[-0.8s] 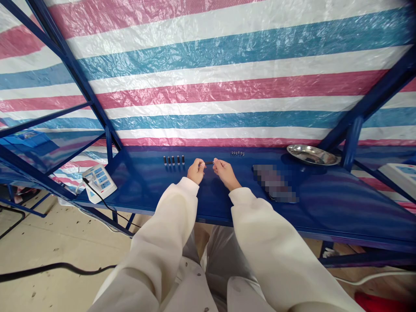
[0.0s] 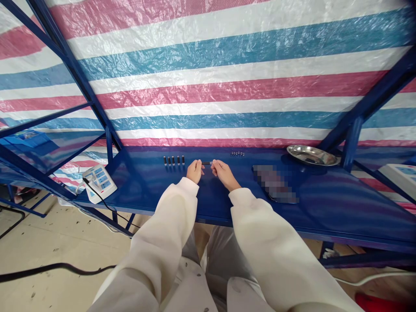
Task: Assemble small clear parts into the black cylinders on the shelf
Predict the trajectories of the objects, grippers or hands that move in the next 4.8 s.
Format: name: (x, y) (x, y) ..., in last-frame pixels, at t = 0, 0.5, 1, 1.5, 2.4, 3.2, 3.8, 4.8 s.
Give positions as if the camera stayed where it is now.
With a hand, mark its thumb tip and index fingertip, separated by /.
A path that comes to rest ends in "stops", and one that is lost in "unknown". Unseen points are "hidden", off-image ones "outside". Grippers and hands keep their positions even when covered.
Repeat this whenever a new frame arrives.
small black cylinder: (204, 164) (196, 162) (198, 162) (207, 167) (220, 152) stops
small black cylinder: (183, 159) (183, 159) (183, 159) (183, 159) (183, 159) (183, 159) hidden (198, 165)
small clear cap: (211, 164) (208, 162) (212, 159) hidden hidden (223, 154) (224, 149) (224, 149)
small clear cap: (183, 167) (183, 167) (183, 167) (183, 167) (183, 167) (183, 167) hidden (203, 165)
left hand: (200, 159)/(203, 168) (198, 159)/(198, 164) (199, 161)/(199, 162) (205, 167)/(208, 167) (207, 169)/(210, 171) (207, 169)/(210, 171) (195, 165)/(182, 153) (198, 157)/(197, 160)
right hand: (213, 159)/(213, 169) (210, 163)/(210, 162) (215, 165)/(213, 165) (207, 171)/(208, 173) (220, 156)/(221, 156) (223, 157)/(222, 157) (219, 160)/(220, 161) (210, 163)/(209, 164)

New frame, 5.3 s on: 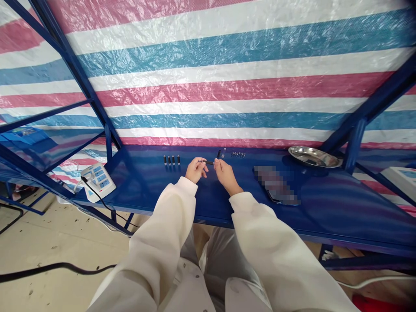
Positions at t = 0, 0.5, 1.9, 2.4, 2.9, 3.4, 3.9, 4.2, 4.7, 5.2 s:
small black cylinder: (203, 161) (206, 164) (201, 164) (199, 163) (203, 168) (219, 156) stops
small clear cap: (209, 163) (211, 165) (207, 165) (209, 158) hidden hidden hidden hidden (223, 156) (223, 154)
left hand: (207, 161)/(206, 161) (202, 160)/(202, 168) (200, 157)/(199, 165) (204, 159)/(200, 162) (203, 162)/(202, 165) (199, 165)/(200, 163) (201, 166)/(202, 163) (201, 166)/(202, 163) (199, 166)/(201, 161) (191, 164)/(175, 153)
right hand: (215, 159)/(215, 169) (214, 160)/(214, 170) (209, 167)/(207, 167) (210, 163)/(210, 163) (205, 171)/(207, 172) (219, 159)/(220, 160) (219, 157)/(219, 158) (220, 158)/(221, 158) (223, 160)/(223, 160) (221, 162)/(224, 164)

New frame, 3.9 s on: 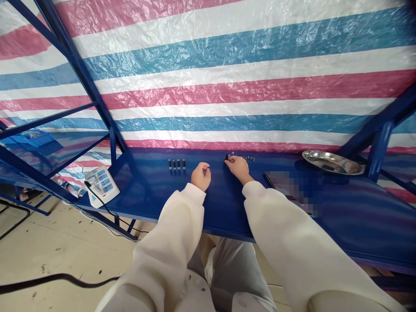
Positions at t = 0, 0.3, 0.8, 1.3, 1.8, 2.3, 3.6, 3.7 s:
left hand: (208, 171)/(209, 167) (207, 171)/(209, 168) (206, 170)/(207, 166) (196, 168)/(180, 156) (198, 167)/(181, 157) (197, 168)/(196, 162) (195, 168)/(197, 165) (196, 169)/(200, 166)
right hand: (226, 161)/(226, 162) (227, 162)/(228, 162) (230, 164)/(231, 164) (229, 167)/(232, 169) (215, 173)/(216, 178) stops

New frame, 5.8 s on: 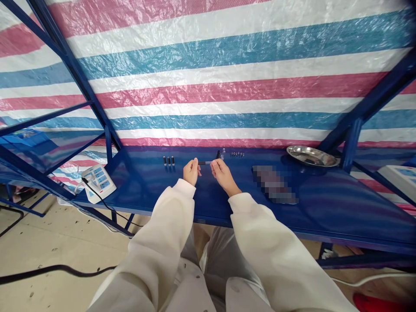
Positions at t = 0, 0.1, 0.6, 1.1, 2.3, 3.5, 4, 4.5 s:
small black cylinder: (202, 163) (201, 162) (191, 163) (204, 169) (218, 159) stops
small clear cap: (208, 163) (207, 162) (206, 165) hidden hidden (222, 158) stops
left hand: (196, 158)/(199, 169) (197, 157)/(197, 167) (199, 158)/(194, 162) (207, 163)/(204, 167) (199, 163)/(199, 167) (199, 164)/(201, 167) (191, 163)/(180, 152) (177, 156)/(179, 152)
right hand: (213, 162)/(211, 167) (213, 163)/(210, 163) (210, 170)/(210, 170) (203, 173)/(206, 175) (219, 162)/(221, 163) (221, 162)/(224, 164) (221, 163)/(223, 167) (206, 166)/(204, 170)

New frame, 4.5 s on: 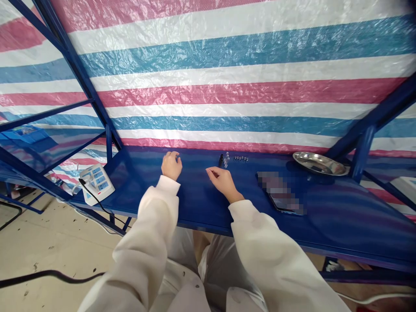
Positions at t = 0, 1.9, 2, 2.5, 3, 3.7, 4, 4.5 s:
small black cylinder: (177, 159) (207, 166) (205, 165) (196, 164) (192, 164) (216, 166) (218, 164) (220, 165)
small clear cap: hidden (213, 166) (214, 166) (206, 169) (222, 172) (226, 167) stops
left hand: (179, 159)/(180, 155) (206, 165)/(205, 168) (208, 167)/(207, 165) (200, 162)/(198, 163) (198, 163)/(194, 164) (220, 169)/(219, 168) stops
right hand: (208, 170)/(206, 174) (219, 163)/(217, 173) (219, 162)/(216, 171) (206, 171)/(206, 170) (223, 173)/(223, 172) (226, 169)/(227, 169) stops

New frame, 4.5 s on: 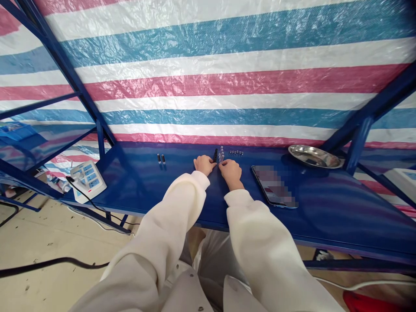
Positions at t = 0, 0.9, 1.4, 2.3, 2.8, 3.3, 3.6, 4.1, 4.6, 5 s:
small black cylinder: (163, 159) hidden hidden (187, 166) (192, 163) (195, 159) (190, 158) (201, 162) (213, 163) (213, 165)
small clear cap: (164, 166) hidden hidden (193, 167) (198, 163) (200, 160) (198, 162) (220, 165) stops
right hand: (220, 165)/(221, 165) (220, 165)/(222, 166) (216, 163)/(217, 171) (202, 168)/(204, 170) (200, 163)/(201, 166) (201, 162)/(201, 163) (199, 165)/(199, 165) (221, 167)/(221, 168) stops

